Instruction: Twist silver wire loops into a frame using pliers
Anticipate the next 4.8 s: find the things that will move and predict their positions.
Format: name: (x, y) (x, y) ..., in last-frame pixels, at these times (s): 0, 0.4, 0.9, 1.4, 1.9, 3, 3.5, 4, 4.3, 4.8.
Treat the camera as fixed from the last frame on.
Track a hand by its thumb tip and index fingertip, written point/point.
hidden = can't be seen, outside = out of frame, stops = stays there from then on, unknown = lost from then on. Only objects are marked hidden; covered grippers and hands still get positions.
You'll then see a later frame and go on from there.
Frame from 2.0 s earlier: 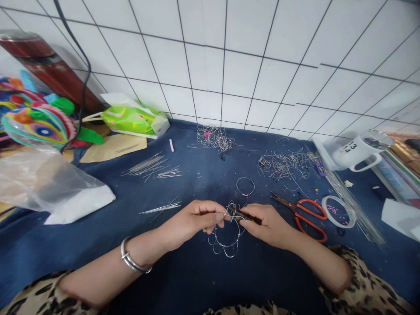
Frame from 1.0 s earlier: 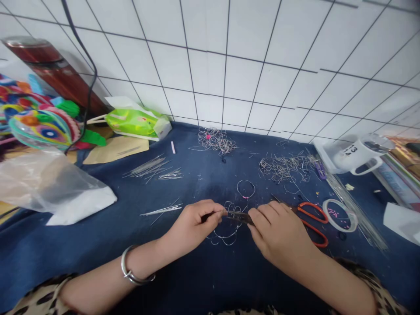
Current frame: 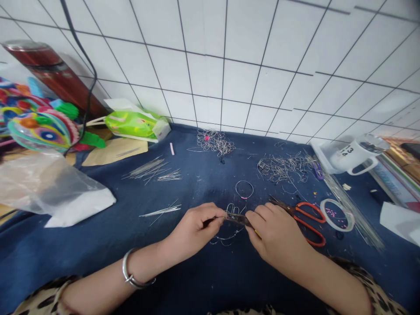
silver wire flower frame: (227, 228) (227, 227) (229, 226) (227, 225) (226, 226) (222, 231) (222, 237) (221, 246) stops
dark needle-nose pliers: (241, 220) (244, 221) (242, 221) (242, 219) (240, 221) (241, 221) (241, 222) (240, 227) stops
left hand: (221, 219)/(230, 223) (221, 217)/(230, 219) (220, 220)/(231, 219) (222, 218)/(229, 224) (222, 217)/(225, 226) (218, 217)/(221, 226) (222, 223)/(224, 233) (222, 227)/(225, 239) (224, 228)/(226, 241) (224, 230)/(225, 242)
right hand: (251, 226)/(248, 222) (253, 226)/(252, 224) (252, 227)/(249, 221) (251, 226)/(247, 217) (252, 226)/(246, 216) (249, 226)/(247, 219) (251, 226)/(247, 220) (251, 230)/(246, 225) (253, 231)/(248, 228) (252, 233)/(250, 232)

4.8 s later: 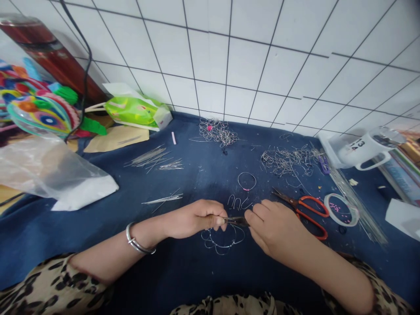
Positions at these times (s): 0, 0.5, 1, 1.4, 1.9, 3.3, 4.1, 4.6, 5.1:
silver wire flower frame: (223, 235) (222, 237) (225, 229) (222, 233) (219, 238) (219, 238) (225, 224) (222, 229) (222, 230)
left hand: (226, 220)/(226, 231) (225, 219)/(225, 231) (225, 214)/(228, 220) (223, 217)/(226, 224) (225, 220)/(225, 230) (221, 219)/(226, 228) (226, 211)/(228, 218) (226, 212)/(228, 219) (226, 215)/(227, 222)

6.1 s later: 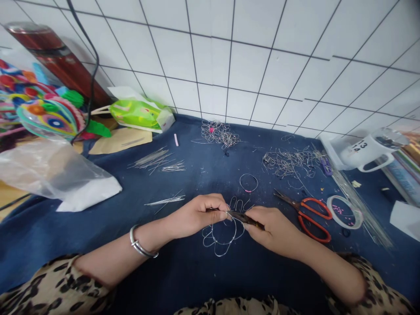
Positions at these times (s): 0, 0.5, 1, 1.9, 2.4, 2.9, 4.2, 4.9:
silver wire flower frame: (223, 231) (224, 230) (228, 229) (226, 234) (227, 237) (226, 241) (227, 229) (225, 232)
left hand: (228, 213)/(229, 222) (228, 214)/(229, 222) (230, 218)/(230, 224) (229, 217)/(230, 222) (227, 221)/(233, 221) (228, 227)/(234, 227) (223, 215)/(225, 218) (223, 216)/(229, 217)
right hand: (249, 224)/(254, 232) (249, 226)/(252, 230) (250, 223)/(250, 225) (249, 222)/(250, 224) (249, 221)/(247, 223) (250, 221)/(249, 223) stops

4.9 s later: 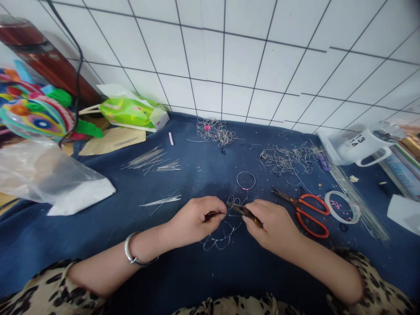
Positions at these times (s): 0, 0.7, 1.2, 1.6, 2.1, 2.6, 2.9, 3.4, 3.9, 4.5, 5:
silver wire flower frame: (221, 231) (222, 229) (224, 228) (223, 230) (226, 230) (224, 230) (226, 232) (226, 233) stops
left hand: (220, 215)/(225, 216) (222, 210)/(222, 214) (224, 210)/(232, 206) (220, 217)/(236, 208) (223, 215)/(233, 214) (224, 214)/(227, 218) (226, 216)/(227, 219) (226, 215)/(227, 219) (228, 219)/(228, 222) (229, 219)/(230, 219) (226, 218)/(232, 223)

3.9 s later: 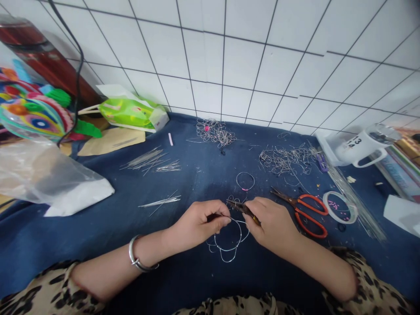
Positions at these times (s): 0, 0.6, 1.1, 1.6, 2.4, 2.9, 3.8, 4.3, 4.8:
silver wire flower frame: (228, 236) (229, 235) (227, 235) (221, 229) (217, 230) (223, 228) (225, 223) (222, 225) (220, 220)
dark needle-nose pliers: (244, 208) (242, 212) (242, 213) (246, 210) (247, 207) (246, 205) (247, 203) (247, 203) (248, 199)
left hand: (228, 219)/(228, 223) (229, 219)/(230, 219) (226, 218)/(232, 223) (222, 210)/(225, 218) (223, 212)/(225, 221) (223, 212)/(230, 210) (222, 210)/(231, 208) (221, 208)/(229, 212) (219, 203)/(225, 208)
right hand: (249, 215)/(246, 212) (246, 219)/(244, 216) (246, 220)/(244, 218) (250, 216)/(249, 214) (252, 211)/(249, 207) (252, 210)/(249, 206) (253, 208)/(250, 205) (252, 208)/(249, 206) (250, 206)/(244, 195)

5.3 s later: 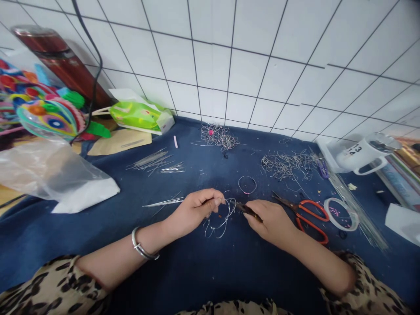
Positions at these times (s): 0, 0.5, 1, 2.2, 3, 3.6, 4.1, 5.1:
silver wire flower frame: (219, 218) (222, 222) (222, 219) (221, 231) (222, 226) (223, 226) (226, 220) (225, 222)
left hand: (220, 200)/(224, 205) (222, 204)/(226, 211) (219, 203)/(224, 208) (219, 213)/(227, 220) (220, 212)/(229, 214) (216, 212)/(226, 211) (221, 214)/(230, 213) (224, 212)/(229, 213)
right hand: (249, 215)/(246, 210) (246, 218)/(242, 212) (252, 211)/(249, 205) (250, 215)/(246, 210) (253, 219)/(249, 219) (251, 219)/(252, 221) (250, 222)/(253, 224) (247, 222)/(246, 223)

